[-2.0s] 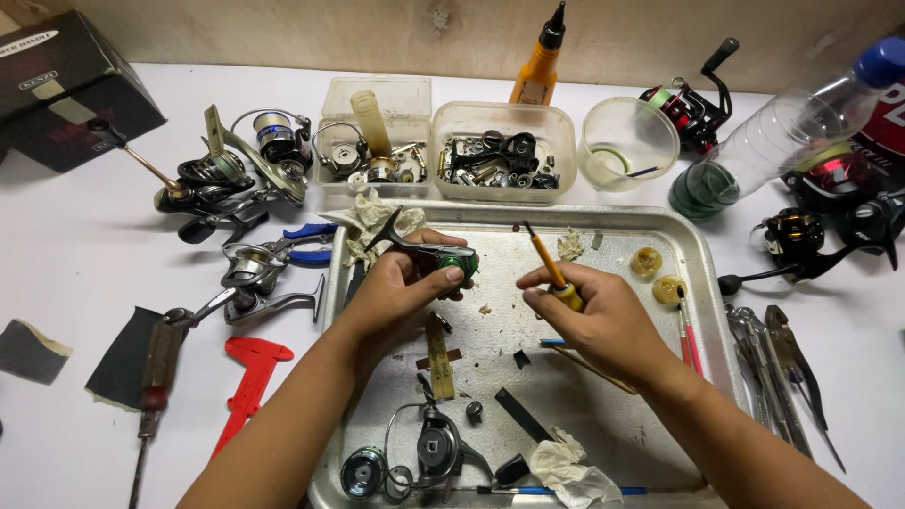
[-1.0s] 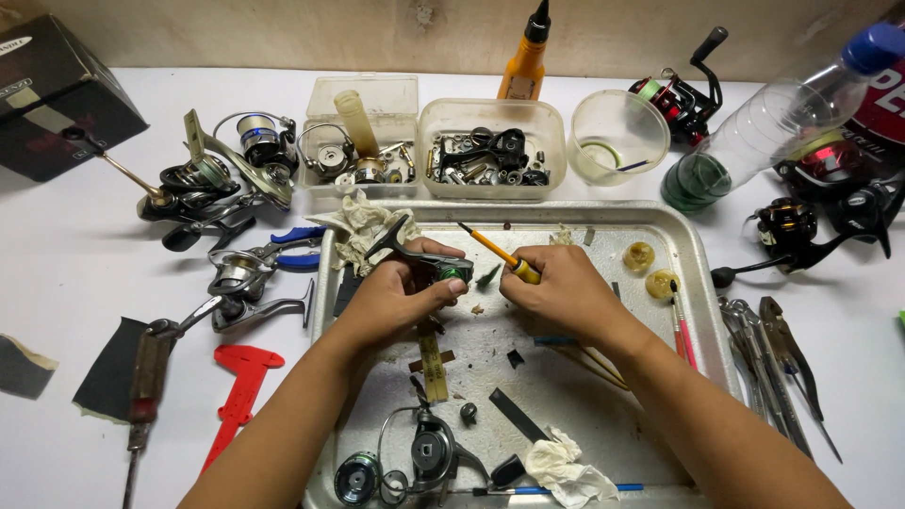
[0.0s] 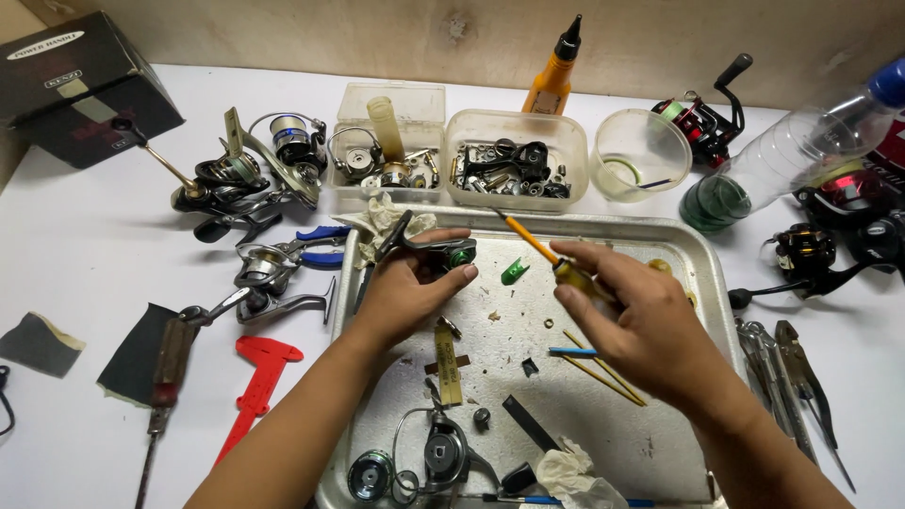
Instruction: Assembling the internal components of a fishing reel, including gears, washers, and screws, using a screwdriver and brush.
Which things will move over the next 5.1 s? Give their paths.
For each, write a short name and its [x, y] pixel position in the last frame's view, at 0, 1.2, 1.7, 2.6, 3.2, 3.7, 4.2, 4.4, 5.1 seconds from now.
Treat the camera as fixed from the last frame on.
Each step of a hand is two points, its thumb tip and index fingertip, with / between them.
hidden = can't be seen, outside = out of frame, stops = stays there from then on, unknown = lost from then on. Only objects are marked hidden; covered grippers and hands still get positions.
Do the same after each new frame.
dark gray fishing reel body: [441, 252] [445, 262] stops
yellow and orange screwdriver: [560, 266] [524, 309] [530, 313] [529, 307] stops
right hand: [563, 295]/[553, 255] [533, 337]/[517, 299] [530, 328]/[521, 304] [529, 325]/[532, 296] [536, 322]/[532, 300] [540, 327]/[529, 296] [543, 320]/[529, 286] [536, 323]/[529, 278] [545, 319]/[537, 278]

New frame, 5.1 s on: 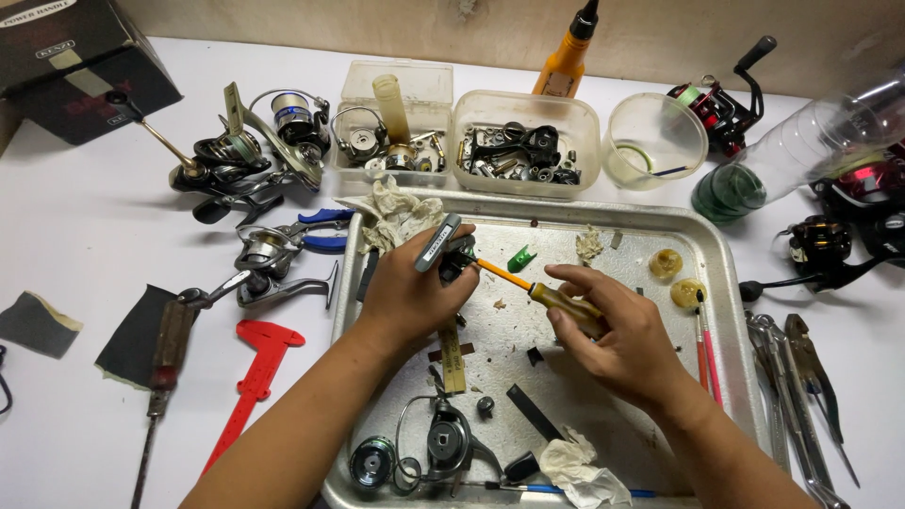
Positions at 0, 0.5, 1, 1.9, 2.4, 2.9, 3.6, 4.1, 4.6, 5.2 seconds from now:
right hand: [553, 308]/[546, 266] [550, 312]/[545, 265] [541, 316]/[541, 259] [549, 309]/[556, 242] [554, 311]/[543, 260] [544, 309]/[536, 297] [554, 311]/[538, 259] [550, 310]/[535, 281] stops

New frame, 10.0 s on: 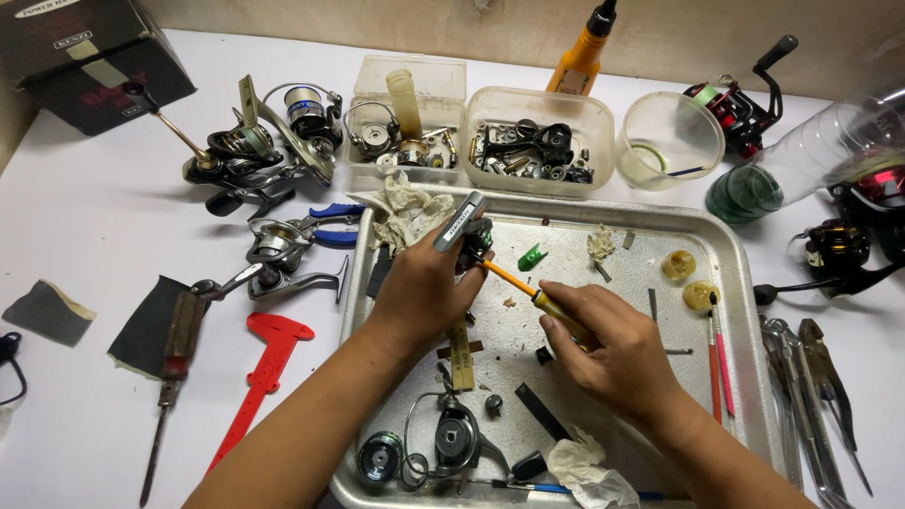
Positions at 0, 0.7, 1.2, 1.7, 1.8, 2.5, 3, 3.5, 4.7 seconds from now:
right hand: [538, 316]/[533, 286] [550, 321]/[542, 298] [538, 325]/[546, 283] [550, 312]/[543, 293] [553, 309]/[543, 294] [542, 325]/[546, 289] [556, 322]/[546, 282] [562, 318]/[554, 282] [570, 323]/[563, 271]

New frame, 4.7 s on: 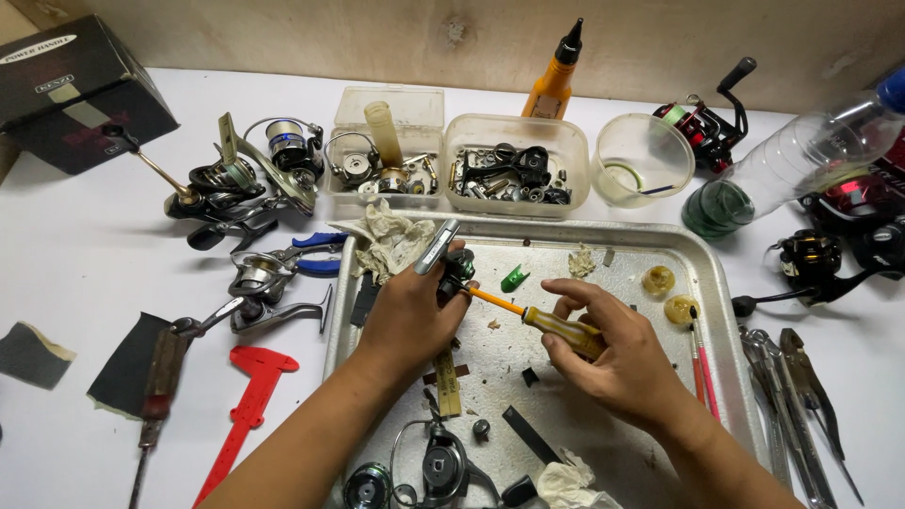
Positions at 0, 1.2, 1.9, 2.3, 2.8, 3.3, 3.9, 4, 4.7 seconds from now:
dark gray fishing reel body: [451, 264] [451, 264] [451, 265] [449, 264] [436, 248] [443, 258] [446, 267] stops
yellow and orange screwdriver: [529, 315] [526, 315] [527, 318] [528, 314] [547, 302] [545, 304] [541, 311] stops
left hand: [465, 295]/[461, 245] [464, 292]/[461, 241] [465, 292]/[460, 241] [465, 293]/[462, 244] [465, 269]/[460, 237] [476, 281]/[470, 247] stops
right hand: [551, 344]/[541, 293] [535, 343]/[529, 298] [539, 346]/[526, 301] [543, 335]/[528, 311] [551, 329]/[545, 291] [551, 330]/[546, 293] [558, 320]/[535, 302] [559, 323]/[534, 309] [561, 316]/[525, 305]

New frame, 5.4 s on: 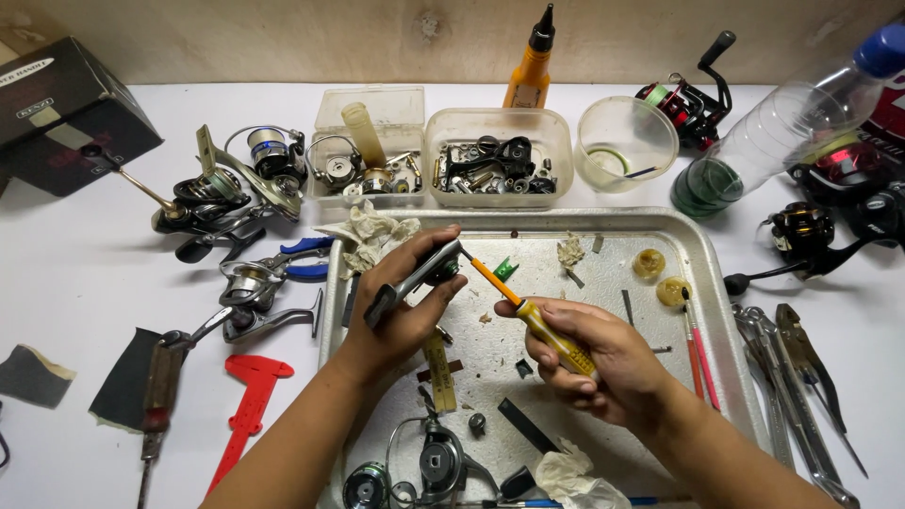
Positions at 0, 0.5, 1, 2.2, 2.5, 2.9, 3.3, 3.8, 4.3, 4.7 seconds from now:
yellow and orange screwdriver: [525, 307] [525, 299] [532, 296] [529, 293] stops
right hand: [544, 315]/[499, 310] [526, 324]/[517, 280] [536, 314]/[534, 286] [542, 299]/[529, 288] [531, 307]/[534, 272] [529, 306]/[531, 276] [531, 299]/[533, 268] [537, 304]/[535, 258] [552, 305]/[538, 260] [551, 304]/[542, 254]

